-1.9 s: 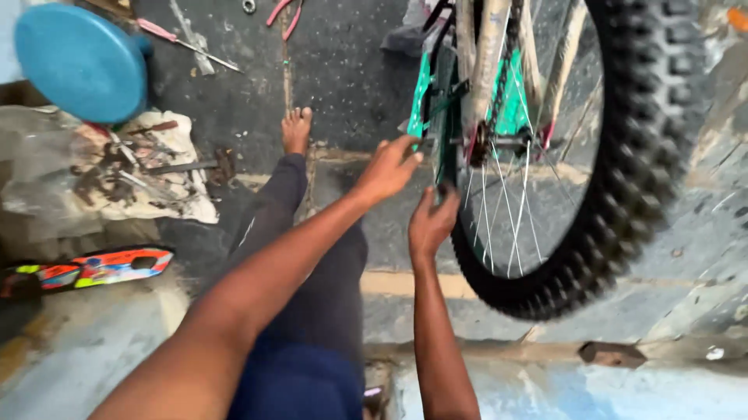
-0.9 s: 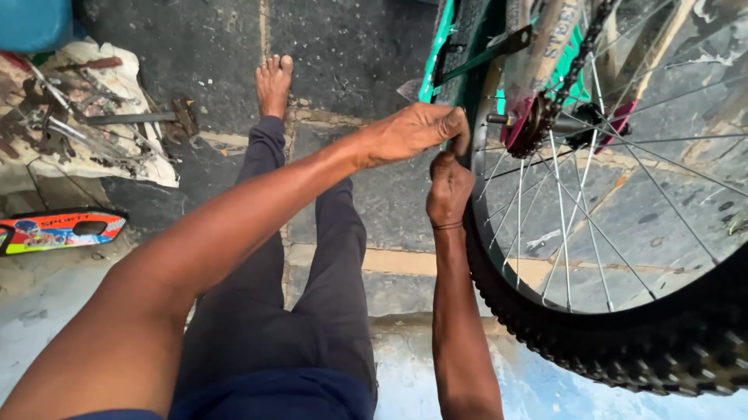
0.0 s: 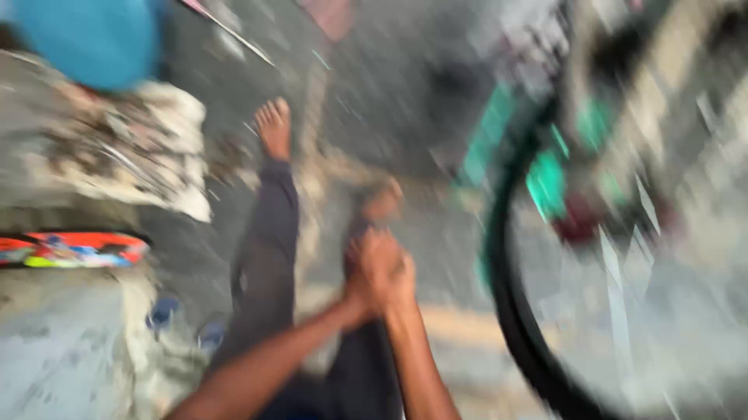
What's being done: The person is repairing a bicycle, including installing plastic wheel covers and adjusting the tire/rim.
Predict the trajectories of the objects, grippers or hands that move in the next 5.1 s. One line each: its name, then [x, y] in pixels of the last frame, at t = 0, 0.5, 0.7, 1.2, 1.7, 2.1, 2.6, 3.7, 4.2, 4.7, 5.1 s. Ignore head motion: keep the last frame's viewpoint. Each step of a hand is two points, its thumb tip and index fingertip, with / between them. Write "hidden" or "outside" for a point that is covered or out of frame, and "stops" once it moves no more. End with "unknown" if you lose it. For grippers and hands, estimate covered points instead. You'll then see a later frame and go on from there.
pink-handled pliers: [327, 14] [327, 14] [327, 14] [344, 100] [489, 396] outside [712, 390] [575, 249] hidden hidden hidden
green mudguard in plastic wrap: [482, 242] [482, 242] [482, 242] [482, 242] [482, 242] [482, 242] hidden [503, 210] [496, 220] [492, 227] [491, 237]
left hand: [404, 266]/[396, 257] [331, 127]/[328, 126] [317, 111]/[320, 115] [265, 115]/[268, 120] [214, 296]/[209, 293] [434, 406]/[419, 403] [461, 246]/[470, 252] [499, 236]/[515, 233] [494, 238]/[509, 260] [488, 242]/[504, 260] [477, 249]/[488, 258]
right hand: [392, 249]/[385, 246] [368, 72]/[368, 69] [346, 39]/[351, 29] [355, 114]/[352, 111] [491, 399]/[495, 382] outside [703, 403]/[711, 386] [592, 265]/[580, 252] [554, 253]/[539, 243] [570, 264]/[553, 244] [628, 322]/[622, 299]

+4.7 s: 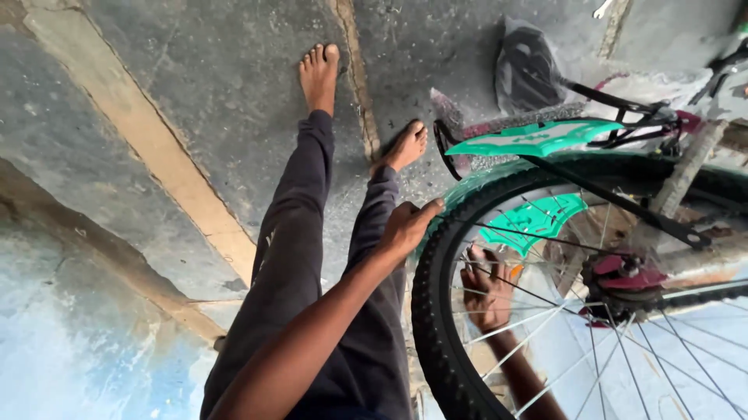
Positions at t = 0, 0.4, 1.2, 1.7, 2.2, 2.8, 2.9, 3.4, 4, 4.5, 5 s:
pink-handled pliers: hidden hidden [357, 273] [378, 21] outside stops
small metal bolt with nut: hidden hidden hidden hidden hidden [345, 8] [347, 99] outside outside outside hidden
left hand: [439, 202]/[420, 227] [432, 200]/[421, 215] [183, 338]/[182, 302] outside outside outside [346, 62]/[342, 83] outside outside outside outside
right hand: [464, 273]/[471, 250] [418, 331]/[431, 315] [353, 286]/[347, 298] [373, 15]/[379, 23] outside [347, 32]/[350, 26] [344, 116]/[348, 108] outside outside outside outside

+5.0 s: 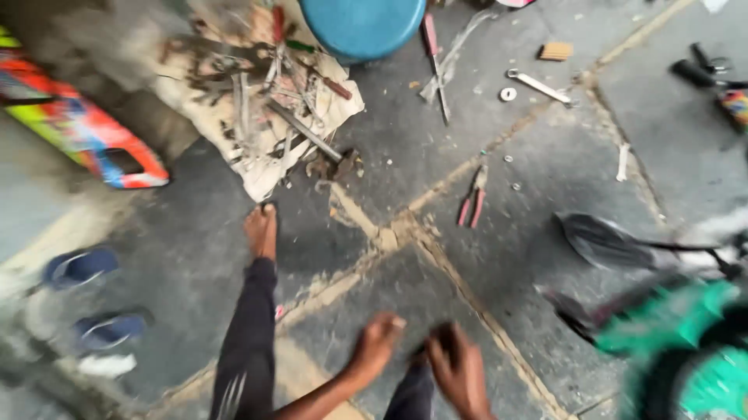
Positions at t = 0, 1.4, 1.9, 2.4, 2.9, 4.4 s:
left hand: [396, 320]/[395, 321] [300, 211]/[305, 217] [390, 369]/[400, 359] unknown
right hand: [432, 333]/[438, 328] [300, 206]/[301, 196] [403, 389]/[407, 377] outside unknown

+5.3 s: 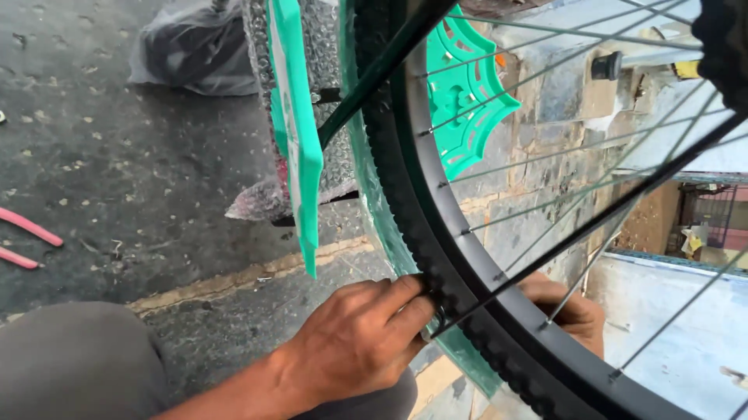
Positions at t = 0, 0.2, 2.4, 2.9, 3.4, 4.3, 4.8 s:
black wire mudguard stay: [573, 239] [567, 255] [563, 259] [495, 253] [447, 250] [396, 236] [440, 210]
green mudguard in plastic wrap: [386, 228] [390, 234] [399, 239] [399, 247] [405, 286] [418, 316] [413, 281]
left hand: [416, 339]/[424, 309] [436, 364]/[431, 314] [429, 357]/[439, 327] [438, 368]/[435, 338] [437, 371]/[446, 350] [418, 335]/[434, 322] [425, 347]/[445, 331]
right hand: [522, 316]/[511, 301] [529, 285]/[524, 277] unknown

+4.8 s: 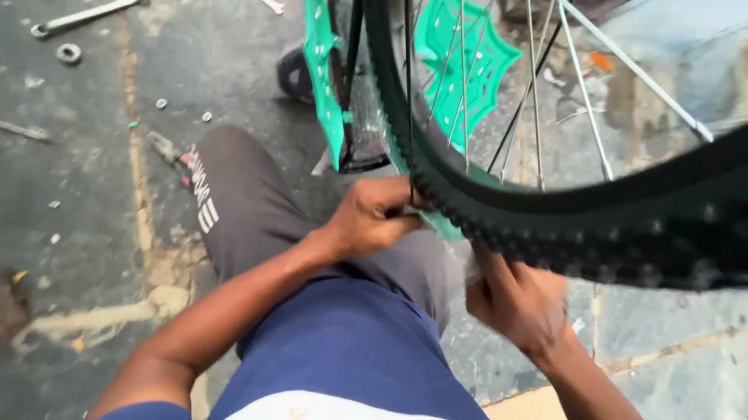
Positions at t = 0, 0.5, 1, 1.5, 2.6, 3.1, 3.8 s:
black wire mudguard stay: [409, 105] [429, 89] [467, 81] [473, 71] [470, 69] [478, 72] [465, 73]
green mudguard in plastic wrap: [403, 169] [384, 156] [373, 150] [368, 144] [387, 158] [380, 166] [391, 172]
left hand: [415, 224]/[426, 208] [409, 225]/[404, 208] [403, 206]/[397, 196] [397, 194]/[383, 183] [394, 187]/[414, 201] [449, 244]/[473, 257] [454, 259]/[472, 274]
right hand: [486, 272]/[478, 243] [553, 234]/[552, 222] [489, 186]/[484, 182] [495, 175]/[490, 170] [516, 109]/[505, 109] [532, 115]/[518, 117] [493, 123]/[490, 105]

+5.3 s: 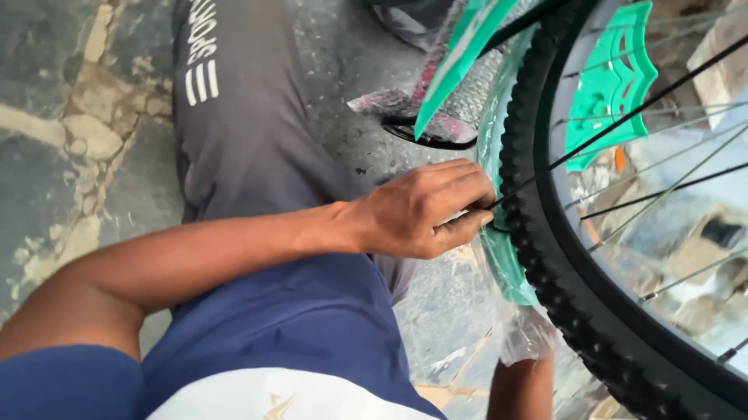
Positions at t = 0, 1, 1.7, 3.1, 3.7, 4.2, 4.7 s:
black wire mudguard stay: [608, 128] hidden [620, 97] [557, 134] [549, 140] [566, 144] [569, 141]
green mudguard in plastic wrap: [493, 198] [501, 252] [500, 201] [514, 220] [501, 224] [517, 228] [516, 224]
left hand: [482, 224]/[479, 208] [485, 223]/[487, 207] [467, 179]/[463, 172] [471, 227]/[479, 208] [435, 212]/[456, 201] [480, 223]/[484, 208] [486, 221]/[492, 198]
right hand: [556, 208]/[533, 202] [551, 216]/[541, 205] [554, 190]/[560, 178] [543, 213]/[536, 209] [540, 216]/[536, 217] [548, 225]/[544, 217] [542, 221]/[541, 213]

